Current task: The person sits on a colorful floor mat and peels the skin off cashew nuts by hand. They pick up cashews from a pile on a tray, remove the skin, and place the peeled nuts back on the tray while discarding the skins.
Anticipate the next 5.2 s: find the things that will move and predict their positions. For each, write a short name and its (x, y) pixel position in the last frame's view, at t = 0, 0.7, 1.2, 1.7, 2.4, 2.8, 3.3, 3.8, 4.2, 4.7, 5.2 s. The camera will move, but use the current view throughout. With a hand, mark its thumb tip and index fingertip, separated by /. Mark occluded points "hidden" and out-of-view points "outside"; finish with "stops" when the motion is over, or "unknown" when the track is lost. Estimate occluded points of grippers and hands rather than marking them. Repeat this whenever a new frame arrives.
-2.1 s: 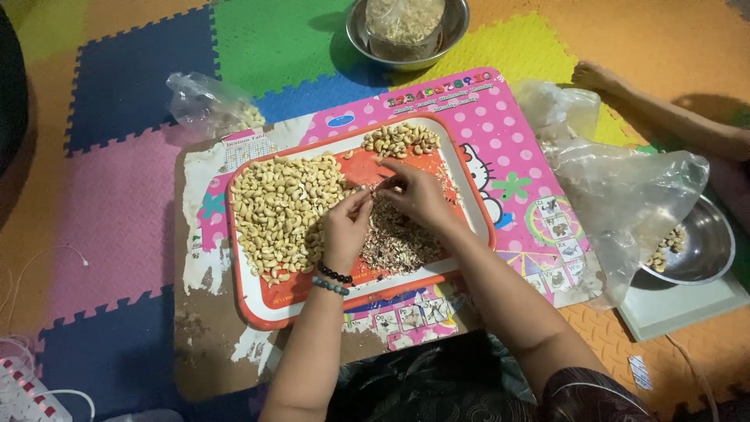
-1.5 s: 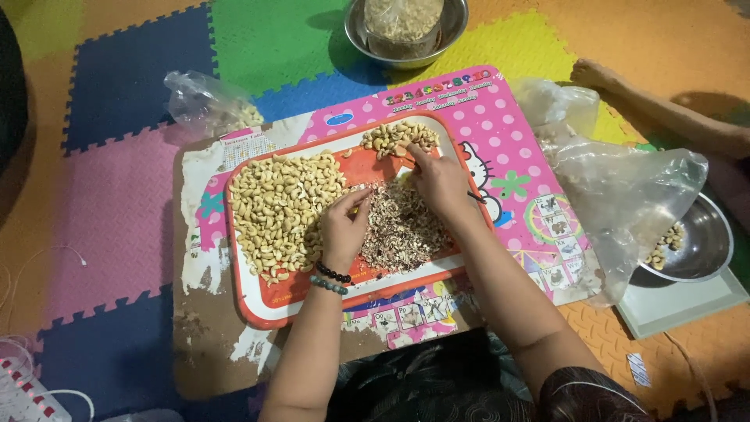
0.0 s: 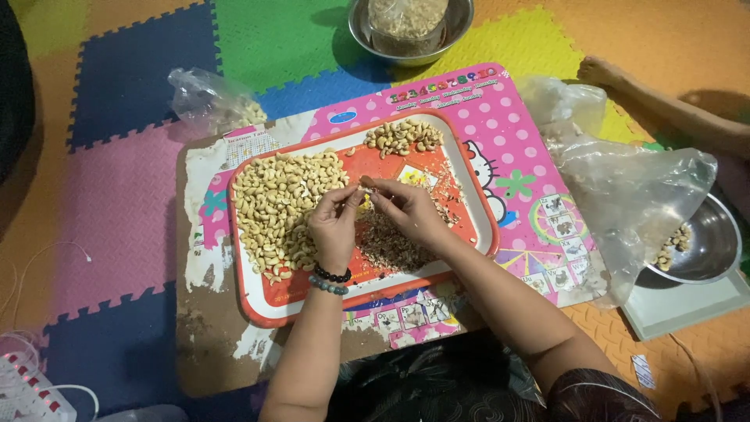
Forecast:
cashew nut: hidden hidden hidden hidden hidden hidden (420, 124) (368, 188) stops
left hand: (360, 192)/(355, 186) (357, 191)/(354, 185) (356, 189)/(354, 186) (364, 188)/(361, 187) (358, 188)/(358, 186) (364, 193)/(362, 185) (379, 229)/(382, 222) (362, 191)/(358, 184) (356, 192)/(357, 180) (365, 196)/(361, 185) (366, 196)/(363, 188)
right hand: (369, 194)/(363, 179) (370, 197)/(366, 177) (369, 197)/(364, 183) (377, 183)/(373, 181) (376, 192)/(370, 190) (405, 161)/(411, 141) (420, 141)/(416, 113) (375, 189)/(375, 149) (386, 184)/(376, 169) (378, 198)/(375, 178) (380, 198)/(373, 185)

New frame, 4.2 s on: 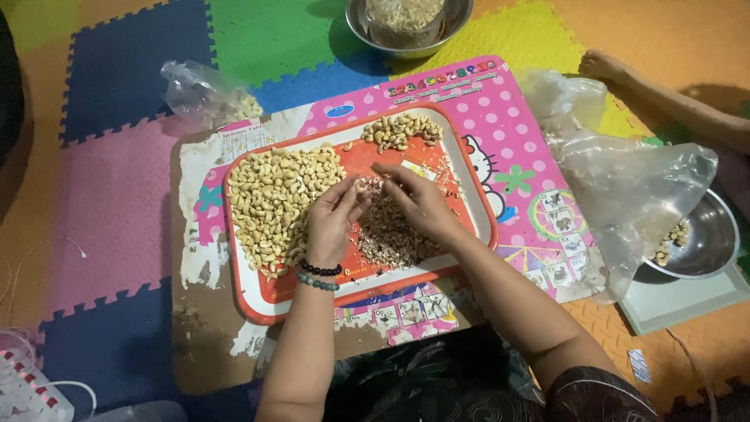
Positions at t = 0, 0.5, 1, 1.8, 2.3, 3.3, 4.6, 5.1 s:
left hand: (353, 189)/(353, 177) (361, 194)/(358, 182) (363, 193)/(360, 185) (363, 193)/(361, 188) (365, 193)/(361, 187) (365, 189)/(360, 181) (363, 191)/(362, 192) (365, 188)/(361, 183)
right hand: (384, 181)/(373, 166) (375, 195)/(372, 175) (377, 195)/(371, 182) (379, 190)/(370, 183) (378, 191)/(373, 184) (374, 192)/(367, 172) (377, 194)/(369, 180) (373, 192)/(368, 172)

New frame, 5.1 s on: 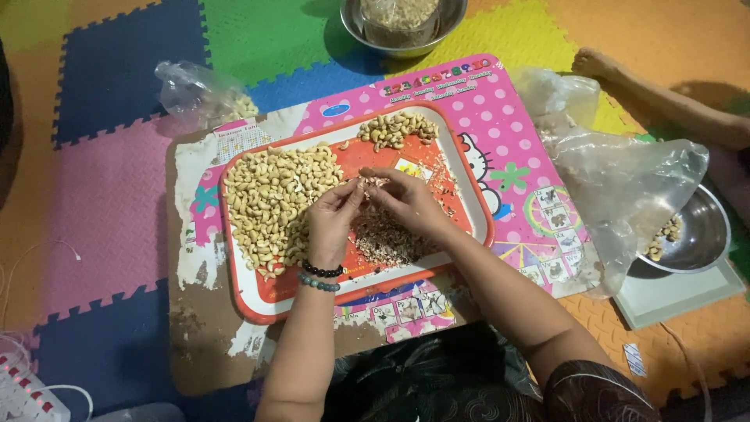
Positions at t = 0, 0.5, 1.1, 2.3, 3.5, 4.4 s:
left hand: (361, 187)/(357, 183) (362, 191)/(357, 186) (365, 193)/(359, 186) (358, 190)/(363, 192) (357, 191)/(359, 186) (320, 178)/(296, 158)
right hand: (369, 192)/(363, 171) (373, 189)/(366, 179) (380, 187)/(367, 177) (374, 194)/(368, 183) (374, 184)/(369, 177) (419, 145)/(416, 117)

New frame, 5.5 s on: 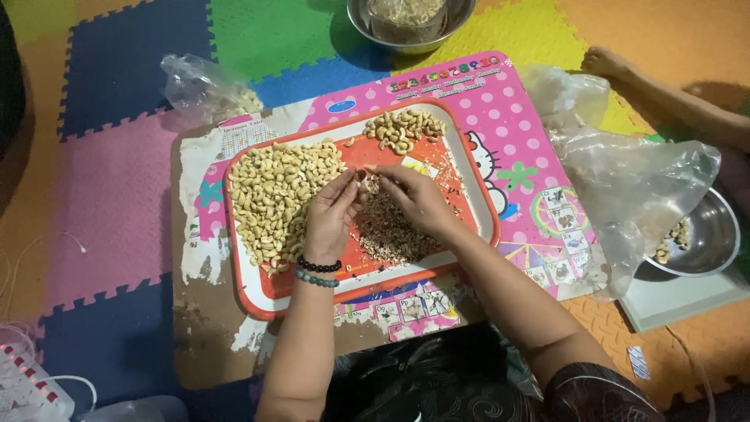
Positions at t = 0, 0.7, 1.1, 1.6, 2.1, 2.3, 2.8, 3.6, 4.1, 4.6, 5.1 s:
left hand: (355, 186)/(351, 170) (361, 189)/(360, 185) (358, 187)/(357, 176) (356, 185)/(352, 173) (356, 185)/(352, 174) (358, 187)/(354, 175) (359, 190)/(359, 179) (363, 193)/(357, 188) (359, 187)/(359, 181) stops
right hand: (385, 180)/(374, 169) (375, 191)/(367, 178) (379, 183)/(375, 165) (376, 186)/(369, 175) (373, 190)/(369, 176) (374, 188)/(368, 175) (380, 195)/(368, 186) (377, 191)/(369, 181) (373, 189)/(368, 176) (375, 185)/(370, 175) (377, 182)/(372, 175)

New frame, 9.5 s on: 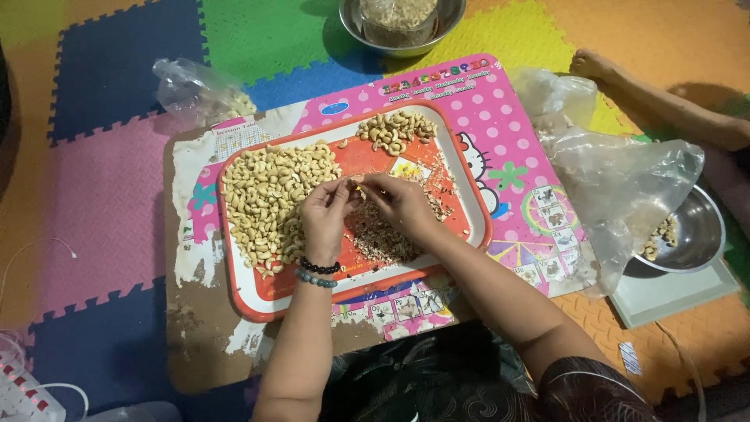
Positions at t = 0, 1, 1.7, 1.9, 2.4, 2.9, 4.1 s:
left hand: (344, 183)/(346, 179) (353, 187)/(347, 174) (361, 191)/(355, 176) (357, 190)/(356, 180) (357, 193)/(353, 181) (357, 194)/(359, 189) (351, 187)/(352, 180)

